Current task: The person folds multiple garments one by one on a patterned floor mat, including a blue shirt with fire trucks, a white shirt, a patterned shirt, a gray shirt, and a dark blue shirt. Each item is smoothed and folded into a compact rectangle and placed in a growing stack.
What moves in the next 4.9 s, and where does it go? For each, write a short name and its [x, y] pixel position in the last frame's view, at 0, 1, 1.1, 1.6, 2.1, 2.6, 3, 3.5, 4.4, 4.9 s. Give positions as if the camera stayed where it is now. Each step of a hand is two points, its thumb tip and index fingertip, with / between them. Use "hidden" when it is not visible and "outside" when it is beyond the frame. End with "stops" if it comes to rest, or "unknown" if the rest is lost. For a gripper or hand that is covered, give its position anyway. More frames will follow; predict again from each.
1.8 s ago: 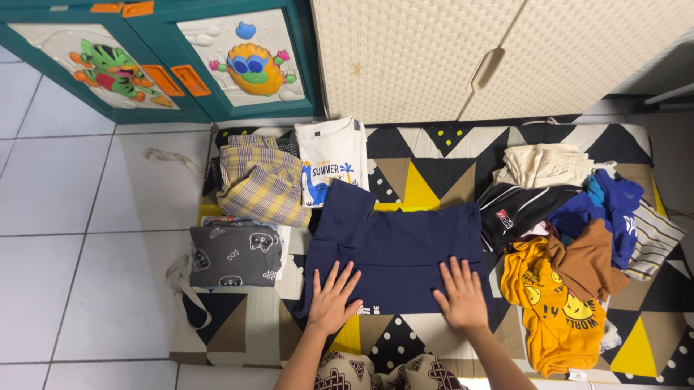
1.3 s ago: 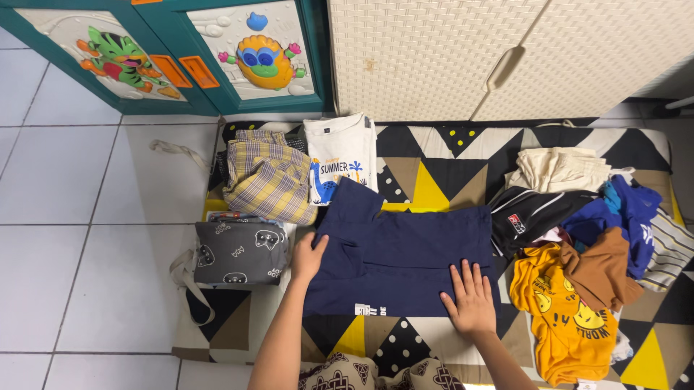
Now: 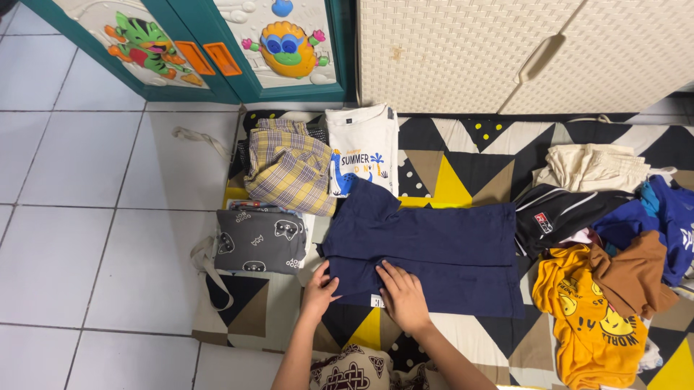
navy blue printed T-shirt: [419, 256] [419, 255] [416, 253] [412, 262] [420, 276] stops
left hand: [339, 280]/[330, 261] [355, 228]/[344, 217] [354, 219]/[338, 207] [344, 214]/[343, 203] [334, 292]/[341, 278] [389, 279]/[389, 251] [373, 266]/[371, 248] [335, 271]/[342, 268] [387, 289]/[372, 252] [464, 309]/[461, 287]
right hand: [383, 292]/[380, 267] [455, 235]/[454, 213] [466, 226]/[461, 203] [487, 252]/[485, 242] [506, 290]/[495, 271] [403, 276]/[406, 247] [479, 265]/[510, 245] [377, 304]/[375, 295] [471, 276]/[502, 255] [500, 274]/[525, 270]

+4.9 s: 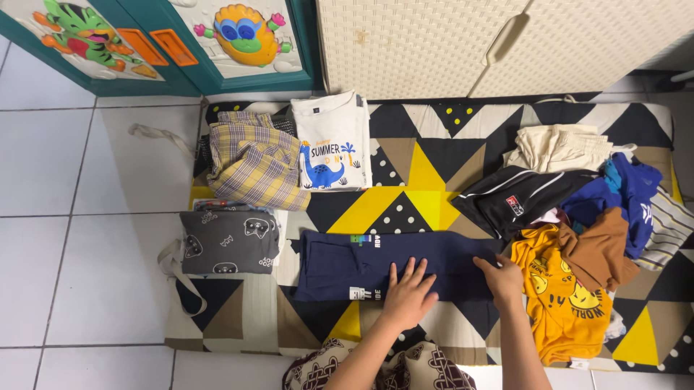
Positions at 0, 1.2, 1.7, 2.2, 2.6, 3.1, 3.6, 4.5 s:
navy blue printed T-shirt: [399, 265] [344, 263] [347, 270] [399, 240] [391, 241] [384, 230] [334, 131] [339, 154]
yellow smiley-print shirt: [562, 297] [562, 297] [562, 297] [562, 297] [562, 297] [562, 297] [562, 297] [581, 309]
left hand: [440, 294]/[436, 272] [352, 273]/[332, 243] [342, 248]/[338, 262] [379, 232]/[376, 225] [373, 245]/[364, 235] [362, 230]/[358, 207] [342, 182]/[343, 152] [519, 267]/[522, 240]
right hand: [474, 257]/[499, 252] [342, 285]/[358, 243] [373, 259]/[370, 249] [391, 297]/[380, 274] [390, 253]/[400, 224] [410, 230]/[405, 224] [359, 187]/[365, 168] [552, 246]/[541, 241]

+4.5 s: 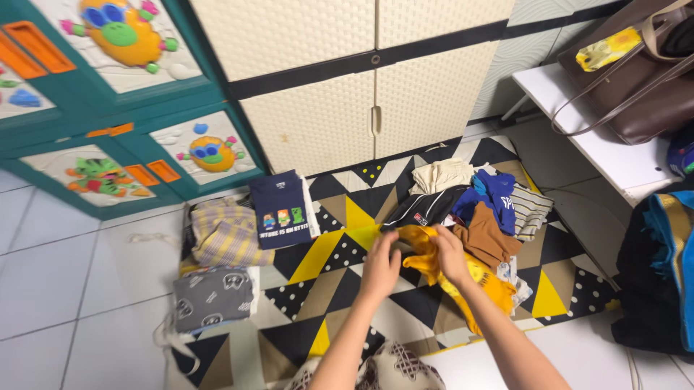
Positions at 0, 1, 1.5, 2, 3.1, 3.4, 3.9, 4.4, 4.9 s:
yellow smiley-print shirt: [455, 271] [333, 292] [314, 286] [295, 355] [347, 311] [332, 286] [312, 191] [327, 266] [338, 281]
left hand: [400, 251]/[396, 232] [234, 260]/[240, 251] [189, 248]/[193, 254] [324, 263]/[294, 239] [217, 309]/[228, 286] [246, 247]/[236, 228] [245, 248]/[222, 229] [271, 349]/[269, 330] [277, 363]/[279, 352]
right hand: [433, 237]/[427, 237] [416, 204]/[404, 196] [417, 202]/[415, 193] [337, 204]/[307, 213] [486, 239]/[451, 238] [450, 211]/[423, 212] [455, 192]/[438, 188] [422, 289]/[413, 281] [436, 322]/[434, 309]

